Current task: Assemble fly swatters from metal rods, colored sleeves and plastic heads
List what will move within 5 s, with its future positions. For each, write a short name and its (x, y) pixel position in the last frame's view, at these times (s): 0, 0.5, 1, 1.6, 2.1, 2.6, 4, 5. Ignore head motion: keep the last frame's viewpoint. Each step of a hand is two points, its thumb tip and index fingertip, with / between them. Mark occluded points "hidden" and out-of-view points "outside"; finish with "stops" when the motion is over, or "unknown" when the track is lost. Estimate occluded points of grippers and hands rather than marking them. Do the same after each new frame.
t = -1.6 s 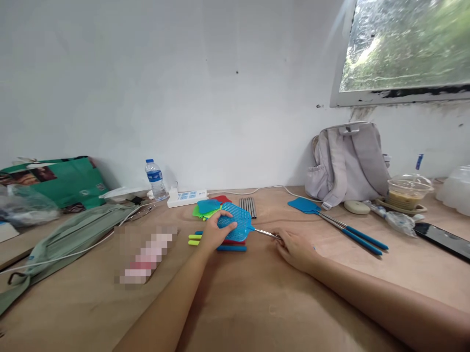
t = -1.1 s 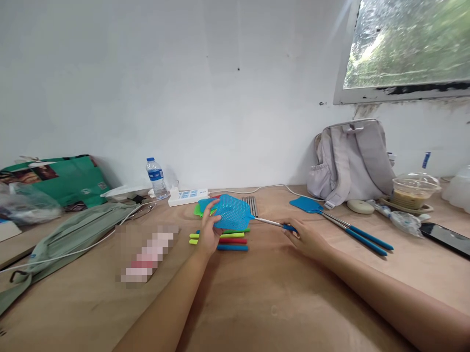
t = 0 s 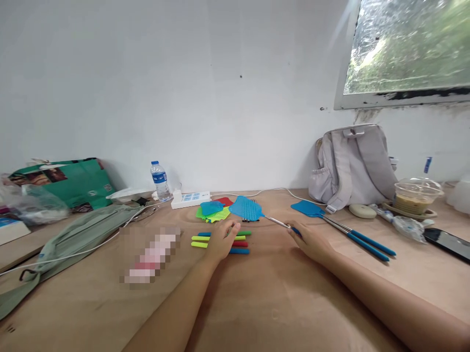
blue fly swatter: (272, 219) (326, 208) (333, 221) stops
blue sleeve: (237, 251) (237, 251) (237, 251) (237, 251) (237, 251) (239, 251) (257, 237) (260, 245)
metal rod: (257, 210) (257, 210) (257, 210) (258, 208) (265, 209) (280, 194) (300, 232) (299, 240)
left hand: (239, 224)/(240, 234) (232, 230)/(236, 231) (233, 236)/(241, 229) (234, 236)/(242, 229) (237, 238)/(245, 231) (237, 237)/(243, 237) (255, 240)/(258, 225) (263, 247)/(264, 238)
right hand: (290, 230)/(284, 225) (336, 217)/(334, 214) (282, 235)/(274, 230) (261, 217)/(261, 216) (273, 215)/(271, 217) (277, 206)/(277, 208) (280, 232)/(277, 236) (273, 236)/(275, 246)

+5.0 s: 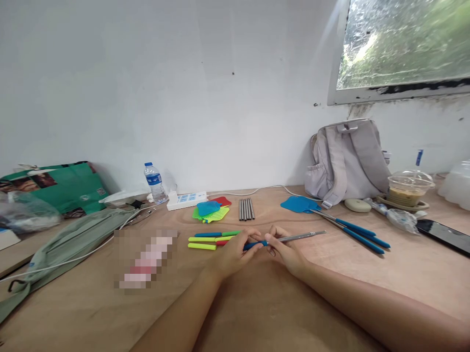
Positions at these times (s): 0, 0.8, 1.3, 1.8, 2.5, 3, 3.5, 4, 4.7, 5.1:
blue swatter head: (208, 207) (208, 207) (209, 206) (210, 206) (211, 206) (210, 202) (216, 196) (228, 224) (232, 227) (233, 228)
blue sleeve: (254, 244) (258, 240) (284, 242) (283, 241) (283, 242) (284, 240) (282, 243) (291, 240) (304, 235) (305, 235)
metal rod: (294, 238) (292, 234) (294, 217) (291, 215) (295, 216) (298, 212) (289, 214) (269, 220) (269, 228) (269, 228)
left hand: (260, 246)/(260, 237) (205, 214)/(205, 210) (204, 215)/(205, 211) unknown
right hand: (269, 234)/(272, 244) (275, 221)/(267, 231) (278, 216)/(276, 226) (276, 214)/(274, 222) (278, 215)/(278, 225) (282, 211)/(281, 220) (272, 220)/(277, 213) (273, 228)/(263, 214) (270, 233)/(259, 224) (271, 233)/(259, 225)

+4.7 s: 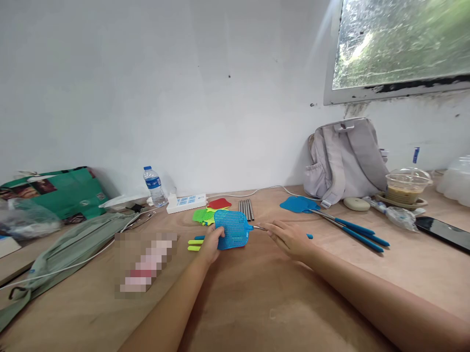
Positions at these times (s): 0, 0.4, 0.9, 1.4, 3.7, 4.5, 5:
blue swatter head: (232, 229) (232, 230) (234, 231) (235, 234) (300, 203) stops
blue sleeve: (303, 236) (304, 235) (312, 235) (313, 239) (357, 229) stops
metal rod: (268, 230) (268, 229) (273, 232) (274, 236) (327, 215) stops
left hand: (224, 231)/(218, 234) (224, 231)/(219, 233) (240, 232)/(234, 223) (241, 234)/(235, 226) (192, 222)/(191, 223) (183, 225)/(181, 226) (188, 222)/(187, 223)
right hand: (270, 235)/(258, 226) (271, 235)/(258, 226) (271, 235)/(270, 230) (269, 239)/(271, 237) unknown

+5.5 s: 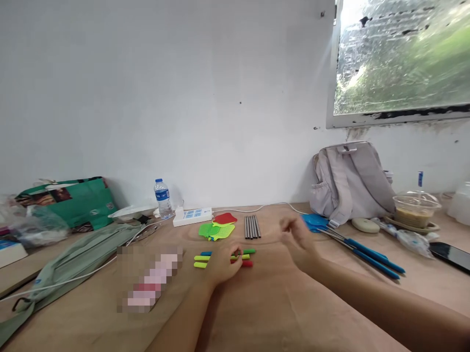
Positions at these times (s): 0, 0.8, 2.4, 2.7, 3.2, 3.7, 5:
red sleeve: (245, 264) (247, 267) (270, 271) (276, 260) hidden hidden hidden
metal rod: (258, 227) (260, 226) (275, 224) (286, 232) hidden hidden (270, 253)
red swatter head: (225, 218) (225, 218) (225, 218) (225, 218) (225, 218) (231, 218) (230, 236)
left hand: (239, 258)/(242, 259) (250, 270)/(253, 269) (267, 269)/(268, 263) (242, 241)/(246, 241) (226, 224)/(225, 217) (227, 225)/(231, 225) (234, 242)/(233, 241)
right hand: (278, 235)/(275, 227) (264, 238)/(265, 235) (269, 251)/(266, 255) (272, 243)/(277, 265) unknown

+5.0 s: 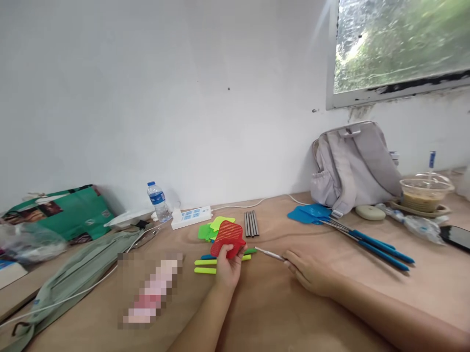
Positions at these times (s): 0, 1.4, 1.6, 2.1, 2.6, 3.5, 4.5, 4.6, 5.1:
red sleeve: hidden (295, 262) (300, 267) (301, 273) (307, 245) (368, 238) stops
metal rod: (271, 254) (272, 251) (274, 252) (278, 258) (285, 236) (337, 221) stops
red swatter head: (228, 240) (231, 236) (233, 236) (238, 238) (247, 224) (309, 207) stops
metal rod: (257, 223) (257, 223) (257, 223) (257, 223) (257, 223) (257, 223) (261, 225) (262, 224) (287, 217)
left hand: (233, 245)/(231, 244) (246, 242)/(243, 239) (250, 245)/(244, 238) (256, 250)/(256, 251) (257, 253)/(251, 250) (237, 249)/(240, 248) (243, 259)/(249, 258) (245, 261)/(249, 257) (246, 263)/(251, 260)
right hand: (286, 262)/(281, 266) (290, 259)/(284, 257) (289, 262)/(282, 259) (289, 267)/(281, 264) (303, 246)/(296, 241) (287, 252)/(283, 250) (268, 233)/(269, 231) (272, 231)/(273, 229) (288, 226)/(287, 235)

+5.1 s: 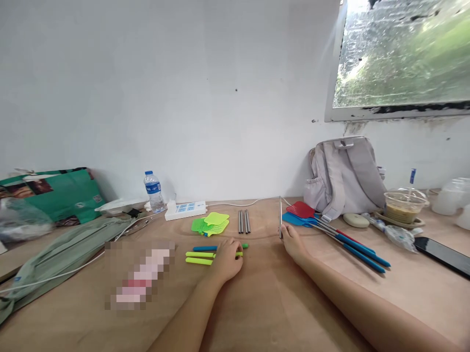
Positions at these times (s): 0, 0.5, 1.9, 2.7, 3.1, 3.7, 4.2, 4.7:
yellow sleeve: (239, 254) (254, 247) (270, 268) (269, 272) (273, 270) (276, 267) (271, 270) (262, 266)
metal rod: (281, 217) (292, 237) (275, 232) (269, 238) (272, 235) (283, 231) (268, 236) (238, 247)
left hand: (237, 257)/(242, 255) (255, 250)/(254, 239) (215, 233)/(216, 228) (207, 238)/(215, 238) (216, 239)/(217, 239) (213, 233)/(220, 224) (203, 223)/(199, 218) (211, 226)/(208, 225)
right hand: (281, 225)/(279, 234) (277, 241)/(276, 242) (269, 254)/(265, 259) (263, 261)/(264, 270) (269, 255)/(266, 263) (276, 245)/(273, 253) (265, 255)/(262, 257) (261, 273)/(256, 267)

